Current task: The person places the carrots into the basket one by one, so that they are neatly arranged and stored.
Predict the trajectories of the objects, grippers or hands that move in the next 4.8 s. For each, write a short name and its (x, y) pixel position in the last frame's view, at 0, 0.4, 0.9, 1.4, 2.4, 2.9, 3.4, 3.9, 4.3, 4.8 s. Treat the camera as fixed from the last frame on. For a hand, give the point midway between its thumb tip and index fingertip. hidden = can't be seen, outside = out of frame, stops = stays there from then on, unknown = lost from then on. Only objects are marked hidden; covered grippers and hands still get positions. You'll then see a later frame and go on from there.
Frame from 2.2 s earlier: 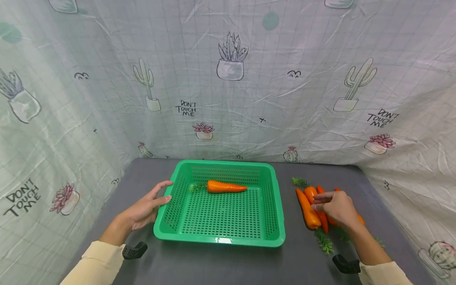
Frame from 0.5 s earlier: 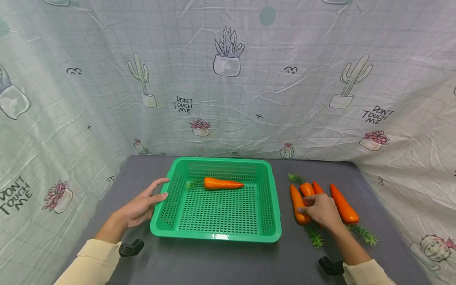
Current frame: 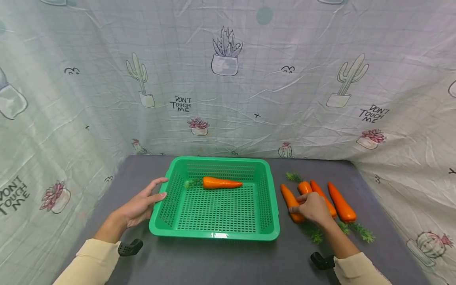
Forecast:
orange toy carrot with green leaves: (292, 203) (293, 202) (296, 197) (296, 192) (291, 186) (287, 184) (282, 184) (275, 183) (270, 183) (265, 183)
right hand: (292, 206) (294, 205) (297, 201) (298, 196) (293, 189) (289, 188) (284, 187) (278, 187) (273, 186) (268, 186)

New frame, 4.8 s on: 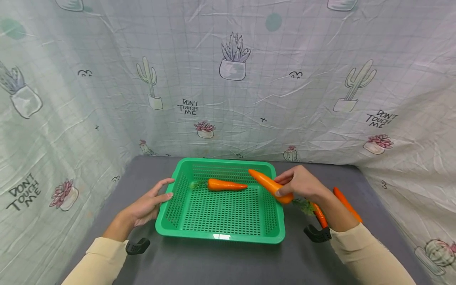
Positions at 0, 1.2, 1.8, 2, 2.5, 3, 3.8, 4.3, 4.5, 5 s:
orange toy carrot with green leaves: (271, 186) (258, 187) (252, 187) (251, 187) (246, 187) (242, 187) (239, 188) (236, 188) stops
right hand: (274, 189) (261, 189) (256, 189) (254, 189) (251, 190) (248, 189) (245, 189) (241, 190) stops

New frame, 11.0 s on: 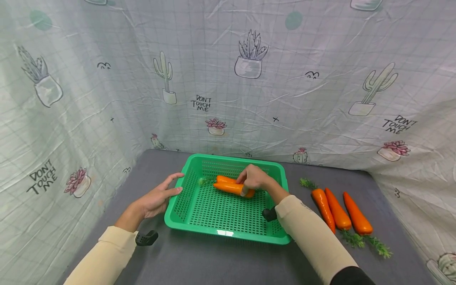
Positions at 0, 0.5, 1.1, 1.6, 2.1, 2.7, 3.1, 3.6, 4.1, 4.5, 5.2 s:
right hand: (238, 190) (238, 191) (238, 192) (238, 193) (238, 193) (238, 194) (238, 194) (240, 193) (242, 190) (246, 188) (249, 187)

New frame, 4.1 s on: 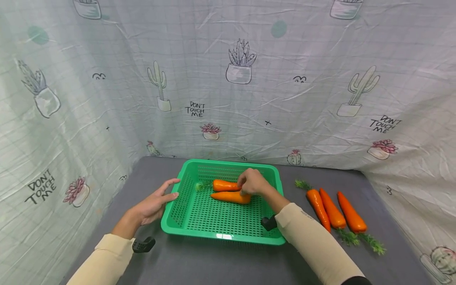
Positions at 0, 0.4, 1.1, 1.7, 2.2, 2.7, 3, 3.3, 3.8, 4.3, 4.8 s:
right hand: (238, 192) (241, 190) (243, 189) (250, 187) (258, 186) (267, 186) (271, 186) (276, 185) (285, 185) (291, 185) (297, 185)

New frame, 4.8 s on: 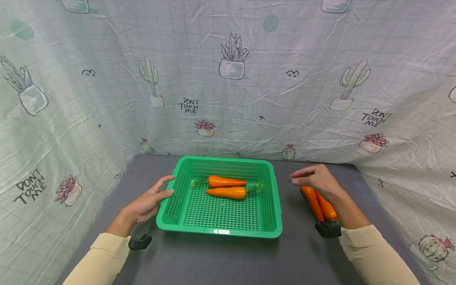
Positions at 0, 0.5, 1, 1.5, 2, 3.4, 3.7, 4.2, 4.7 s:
orange toy carrot with green leaves: (313, 202) (313, 202) (313, 202) (313, 202) (313, 202) (307, 199) (308, 196) (306, 192) (303, 188)
right hand: (291, 179) (297, 179) (303, 182) (304, 185) (308, 188) (304, 191) (304, 189) (303, 184) (298, 179)

